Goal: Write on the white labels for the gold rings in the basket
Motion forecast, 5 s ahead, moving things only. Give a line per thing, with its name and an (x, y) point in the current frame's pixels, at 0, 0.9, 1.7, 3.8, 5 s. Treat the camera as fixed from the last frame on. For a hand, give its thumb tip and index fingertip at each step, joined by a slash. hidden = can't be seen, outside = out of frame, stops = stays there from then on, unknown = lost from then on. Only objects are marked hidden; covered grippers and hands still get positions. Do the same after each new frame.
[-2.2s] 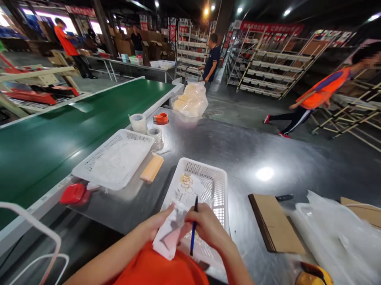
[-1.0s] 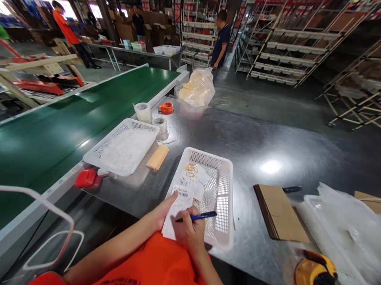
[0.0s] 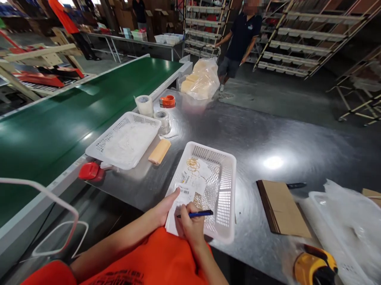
blue pen: (196, 214) (196, 214) (204, 216) (203, 207) (227, 219)
stack of white barcode labels: (179, 208) (180, 209) (179, 209) (189, 197) (183, 197)
left hand: (181, 188)/(194, 198) (182, 188)/(194, 200) (181, 190)/(191, 199) (184, 179)/(199, 189) (185, 183)/(196, 191)
right hand: (183, 205)/(189, 219) (184, 205)/(189, 219) (192, 202)/(193, 213) (198, 197)/(203, 191) (208, 201)/(198, 195)

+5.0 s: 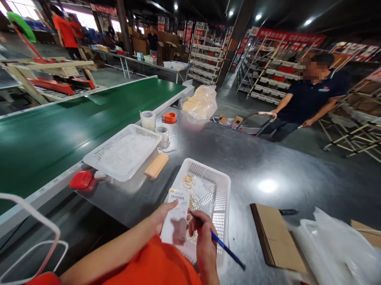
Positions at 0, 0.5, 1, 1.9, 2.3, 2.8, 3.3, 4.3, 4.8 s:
blue pen: (219, 242) (193, 236) (192, 235) (191, 234) (191, 236) (192, 236) (191, 236) (197, 197) (203, 201)
left hand: (179, 200)/(190, 211) (180, 205)/(190, 215) (179, 206)/(189, 216) stops
right hand: (201, 221)/(191, 214) (178, 223)/(184, 242) (178, 223)/(183, 241) (178, 222)/(184, 240) (178, 224)/(182, 242) (179, 223)/(184, 242) (177, 223)/(183, 241) (198, 194)/(192, 187) unknown

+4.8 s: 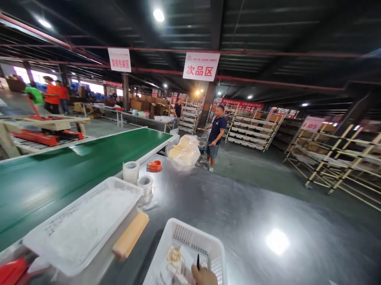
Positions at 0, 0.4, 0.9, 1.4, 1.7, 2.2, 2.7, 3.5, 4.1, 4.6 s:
white barcode label: hidden (185, 279) outside hidden hidden hidden hidden hidden hidden hidden

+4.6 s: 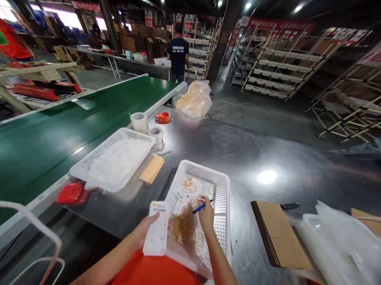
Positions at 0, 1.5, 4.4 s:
stack of white barcode labels: (157, 229) (173, 227) hidden
left hand: (164, 212)/(169, 221) (172, 242)/(181, 228) unknown

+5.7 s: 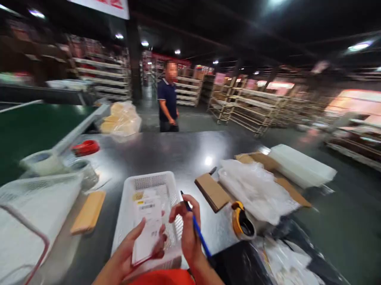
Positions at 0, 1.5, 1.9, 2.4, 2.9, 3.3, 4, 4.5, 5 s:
blue pen: (195, 224) hidden hidden (164, 239) (162, 239) (163, 241) (163, 214) (141, 213) (145, 212)
stack of white barcode labels: (147, 230) (147, 235) (145, 236) (145, 238) (145, 238) (146, 237) (108, 254) (112, 258) (113, 256)
left hand: (147, 217)/(161, 220) (143, 229)/(161, 231) (142, 229)/(161, 234) (143, 229)/(159, 231) (142, 232)/(157, 232) (142, 232)/(158, 233) (111, 242)/(121, 241) (113, 244)/(124, 243) (116, 242)/(126, 243)

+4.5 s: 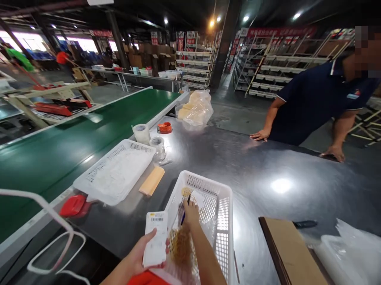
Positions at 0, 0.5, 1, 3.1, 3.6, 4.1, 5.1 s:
blue pen: (186, 210) (190, 213) (214, 219) outside (207, 234) (203, 211) (203, 257)
stack of white barcode labels: (155, 238) (156, 237) (163, 223) hidden (154, 234) (155, 235) (169, 222)
white paper label: (192, 209) (192, 209) (192, 209) (192, 209) (192, 209) (192, 209) (174, 250)
left hand: (159, 227)/(166, 232) (161, 227)/(167, 234) (169, 219)/(171, 222) unknown
right hand: (187, 216)/(183, 203) (191, 214)/(188, 211) (210, 214)/(211, 216) outside (206, 231)/(205, 225) (206, 213)/(202, 211) (193, 249)/(200, 249)

